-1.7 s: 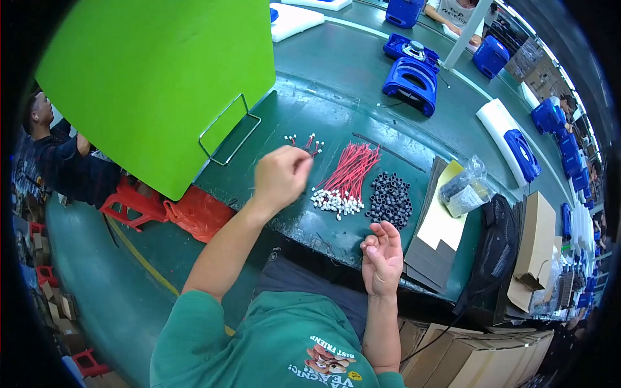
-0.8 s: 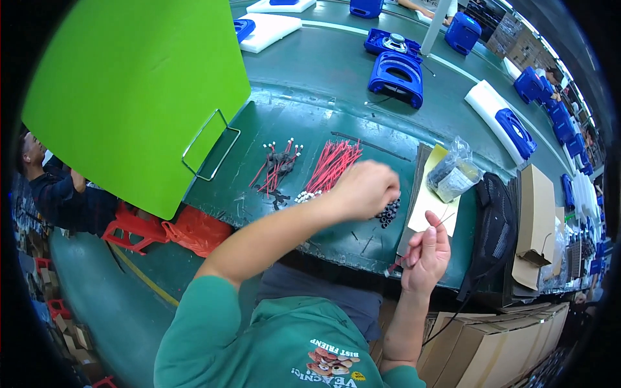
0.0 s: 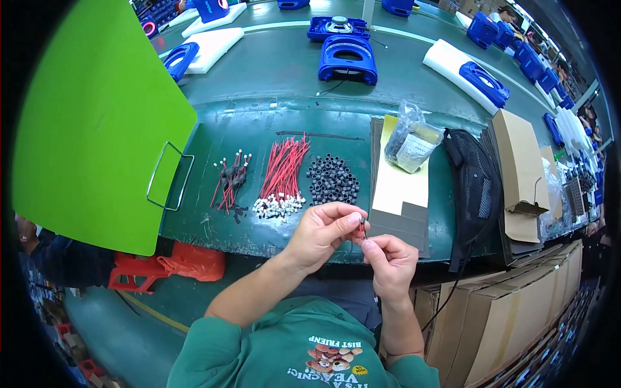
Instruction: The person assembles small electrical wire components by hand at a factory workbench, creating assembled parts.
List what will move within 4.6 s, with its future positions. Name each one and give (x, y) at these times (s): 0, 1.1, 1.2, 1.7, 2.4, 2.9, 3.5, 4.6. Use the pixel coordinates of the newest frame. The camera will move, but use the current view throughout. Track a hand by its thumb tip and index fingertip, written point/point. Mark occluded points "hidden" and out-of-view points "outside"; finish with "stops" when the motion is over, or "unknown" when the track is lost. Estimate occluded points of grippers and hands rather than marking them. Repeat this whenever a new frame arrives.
red and black wire with white connector: (366, 238) (348, 239) (350, 262) (358, 255) (353, 253) (358, 253) (358, 252) (384, 239)
small black ferrite ring: (363, 220) hidden hidden hidden (346, 251) (351, 255) (354, 251) (379, 233)
left hand: (356, 219)/(366, 215) (344, 238)/(354, 239) (347, 248)/(356, 250) (349, 250)/(351, 252) (338, 241)/(340, 244) (344, 245)/(346, 246) (345, 249)/(353, 249) (364, 239)/(364, 232)
right hand: (368, 241)/(364, 242) (359, 253)/(355, 241) (366, 258)/(361, 243) (384, 233)/(376, 227) (362, 263)/(367, 261) (362, 261)/(367, 263) (365, 255)/(371, 246) (411, 254)/(413, 256)

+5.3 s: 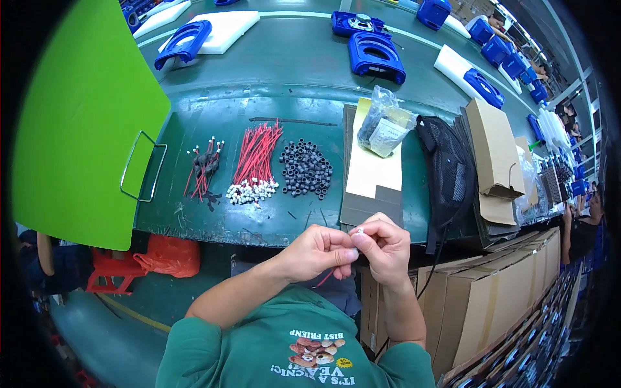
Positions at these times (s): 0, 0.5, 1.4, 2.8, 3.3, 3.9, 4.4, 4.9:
red and black wire with white connector: (349, 248) (338, 228) (344, 221) (342, 236) (344, 240) (362, 189) (365, 190) hidden
small black ferrite ring: hidden hidden (344, 226) hidden hidden (362, 192) (364, 194) hidden
left hand: (356, 252)/(359, 255) (343, 227)/(354, 226) (336, 221)/(344, 216) (340, 236)/(345, 233) (345, 242)/(350, 240) (365, 194)/(368, 198) (367, 199)/(368, 202) unknown
right hand: (356, 234)/(356, 231) (368, 226)/(366, 228) (337, 236)/(334, 239) (350, 216)/(347, 220) (361, 214)/(356, 222) (383, 193)/(382, 186) (402, 185)/(407, 181) (389, 193)/(390, 177)

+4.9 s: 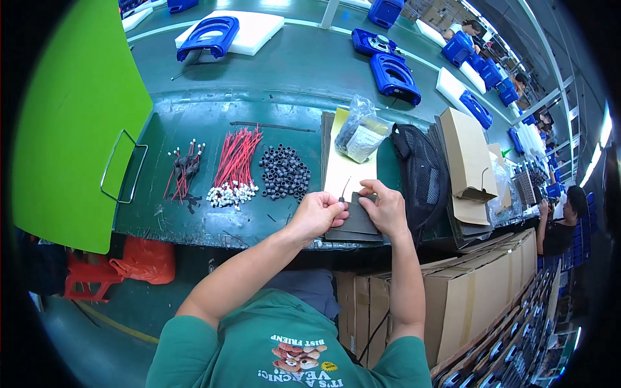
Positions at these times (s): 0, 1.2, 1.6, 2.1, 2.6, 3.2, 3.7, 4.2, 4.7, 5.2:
red and black wire with white connector: hidden (342, 223) (328, 237) (319, 236) (329, 228) (331, 220) (328, 219) (332, 229) (317, 236) (174, 162)
dark gray foam tape strip: (359, 198) (343, 240) (326, 239) (325, 235) (332, 239) (324, 233) (320, 233) (313, 241) (301, 247) (174, 177)
right hand: (365, 198)/(366, 182) (351, 230)/(356, 175) (345, 233)/(355, 193) (347, 231)/(348, 227) (346, 233)/(348, 229) (336, 226)/(338, 220) (333, 226)/(335, 216) (328, 234)/(325, 226) (318, 240)/(326, 239) (289, 234)/(288, 221)

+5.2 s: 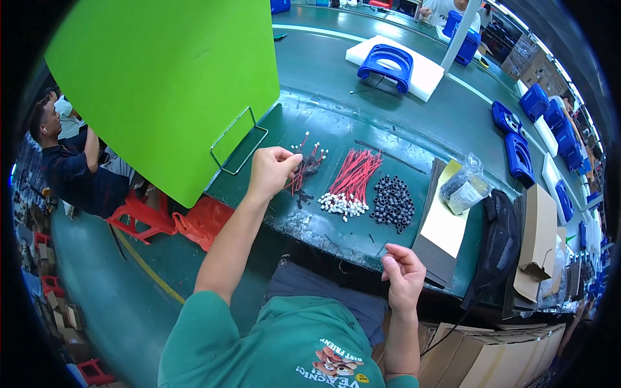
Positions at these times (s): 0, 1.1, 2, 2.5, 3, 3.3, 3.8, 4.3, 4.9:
red and black wire with white connector: hidden hidden (422, 236) (427, 252) (396, 245) (401, 249) (394, 255) (411, 264) (406, 259)
small black ferrite ring: hidden hidden hidden hidden (397, 226) (395, 227) (397, 241) (398, 272) (398, 260)
left hand: (302, 156)/(297, 160) (341, 183)/(333, 184) (383, 219)/(385, 211) (372, 188)/(375, 183) (391, 224)/(401, 222) (389, 225)/(398, 220) (394, 238)/(399, 236) (395, 264)/(398, 265) (392, 253)/(393, 253)
right hand: (387, 256)/(388, 245) (384, 261)/(381, 254) (421, 227)/(414, 217) (427, 248)/(415, 250) (403, 254)/(398, 253) (401, 259)/(401, 261) (404, 256)/(402, 256) (446, 248)/(439, 245) (405, 269)/(409, 268)

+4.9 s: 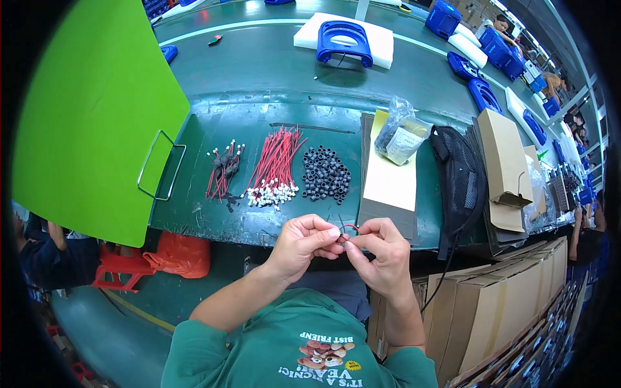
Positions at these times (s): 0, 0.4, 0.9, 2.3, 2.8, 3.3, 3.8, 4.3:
red and black wire with white connector: (348, 232) (348, 227) (344, 227) (353, 247) (349, 255) (345, 252) (358, 214) (371, 232)
small black ferrite ring: (342, 236) (345, 233) hidden (348, 255) (352, 241) (355, 227) (359, 213) hidden
left hand: (332, 230)/(334, 229) (334, 228)/(339, 225) (332, 227)/(339, 226) (341, 251)/(348, 252) (345, 249)/(350, 256) (338, 263)/(339, 259) (365, 224)/(375, 227) (369, 224)/(375, 226)
right hand: (351, 243)/(355, 241) (354, 237)/(357, 234) (347, 239)/(349, 232) (372, 208)/(365, 220) (364, 245)/(351, 236) (355, 243)/(359, 252) (376, 242)/(379, 234) (371, 207)/(370, 200)

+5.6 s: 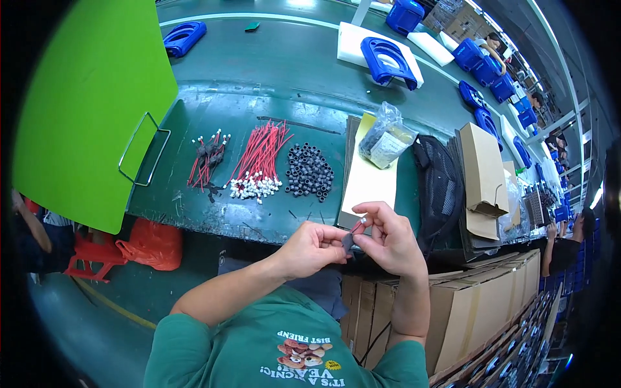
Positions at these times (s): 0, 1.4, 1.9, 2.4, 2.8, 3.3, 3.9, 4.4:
red and black wire with white connector: (355, 231) (328, 236) (332, 223) (332, 232) (345, 227) (342, 218) (337, 212) (345, 228)
dark gray foam tape strip: (348, 242) (341, 238) (343, 236) (339, 232) (340, 235) (339, 227) (334, 221) (335, 231)
left hand: (349, 246)/(358, 240) (327, 218)/(338, 218) (338, 233)/(339, 226) (339, 237)/(336, 223) (335, 230)/(341, 229) (337, 226)/(340, 229) (329, 218)/(326, 217) (328, 223)/(333, 242)
right hand: (360, 236)/(358, 208) (350, 239)/(356, 237) (347, 239)/(353, 237) (349, 238)/(355, 237) (346, 235)/(351, 231) (348, 228)/(350, 218) (341, 229)/(341, 213) (340, 229)/(337, 219)

